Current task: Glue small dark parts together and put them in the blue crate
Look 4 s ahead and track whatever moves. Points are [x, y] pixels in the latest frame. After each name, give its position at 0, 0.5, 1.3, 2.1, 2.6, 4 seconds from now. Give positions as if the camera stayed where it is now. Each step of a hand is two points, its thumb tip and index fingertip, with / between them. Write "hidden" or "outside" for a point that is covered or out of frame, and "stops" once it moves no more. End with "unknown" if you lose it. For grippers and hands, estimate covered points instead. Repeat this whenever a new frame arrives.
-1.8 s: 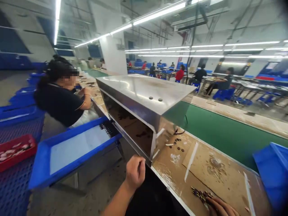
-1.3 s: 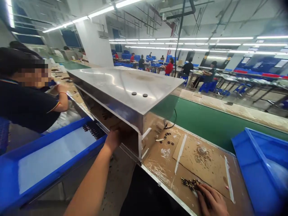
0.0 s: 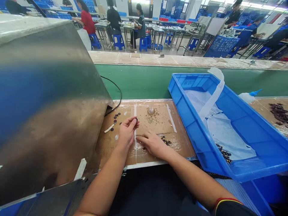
small dark round disc: [136, 119] [137, 117] [137, 118] [143, 119] [145, 120] [145, 121]
small dark part with gold tip: hidden [153, 107] [152, 107] [149, 120] [148, 121] [146, 122]
left hand: [137, 119]/[136, 117] [137, 117]/[136, 116] [137, 117]/[137, 116] [144, 121]/[141, 117] [146, 123]/[145, 121] [145, 122]/[143, 120]
right hand: [142, 142]/[137, 140] [154, 107]/[153, 106] [153, 108]/[151, 107] [150, 120]/[149, 119] [151, 121]/[149, 120] [148, 124]/[147, 121]

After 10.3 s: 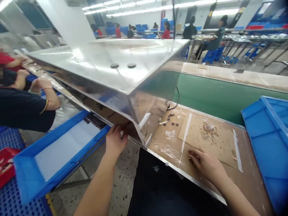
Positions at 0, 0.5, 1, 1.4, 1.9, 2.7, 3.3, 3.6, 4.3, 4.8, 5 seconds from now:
small dark round disc: hidden hidden hidden [200, 124] [196, 125] [198, 129] [200, 136] [201, 133] [200, 135] [202, 133] [203, 133]
small dark part with gold tip: hidden hidden [220, 134] [218, 125] [213, 124] [212, 134] [208, 137] [215, 135] [219, 137] [216, 135] [213, 136]
right hand: [191, 154]/[189, 153] [204, 144]/[202, 143] [222, 136]/[219, 133] [221, 126]/[216, 124] [216, 125]/[211, 123] [216, 135]/[213, 133] [213, 137]/[209, 136] [220, 135]/[215, 135] [224, 136]/[219, 136] [220, 136]/[216, 135] [218, 137]/[213, 136]

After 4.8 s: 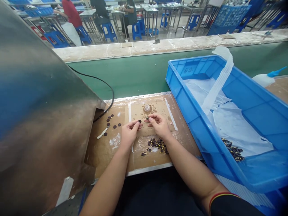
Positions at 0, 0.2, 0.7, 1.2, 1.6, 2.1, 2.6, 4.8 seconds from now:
small dark part with gold tip: [147, 118] [145, 121] [146, 122] [146, 120] [141, 123] [141, 124] [142, 125] hidden
left hand: [140, 122]/[141, 121] [141, 122]/[140, 120] [140, 126]/[141, 124] [140, 124]/[138, 122] [137, 123]/[135, 122] [138, 124]/[136, 123] [141, 125]/[139, 123] [136, 127]/[134, 123]
right hand: [149, 118]/[149, 117] [147, 121]/[147, 120] [148, 121]/[147, 120] [148, 120]/[147, 119] [143, 126]/[142, 123] [143, 126]/[142, 123] [145, 127]/[141, 124] [208, 179]/[204, 178]

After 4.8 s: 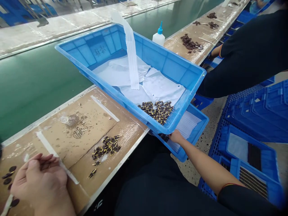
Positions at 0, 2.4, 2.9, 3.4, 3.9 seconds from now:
small dark part with gold tip: hidden [55, 120] [53, 121] [44, 115] [47, 116]
right hand: [170, 134]/[168, 135] [55, 119]/[54, 120] [55, 120]/[53, 121] [46, 115]/[47, 113] [55, 117]/[50, 115]

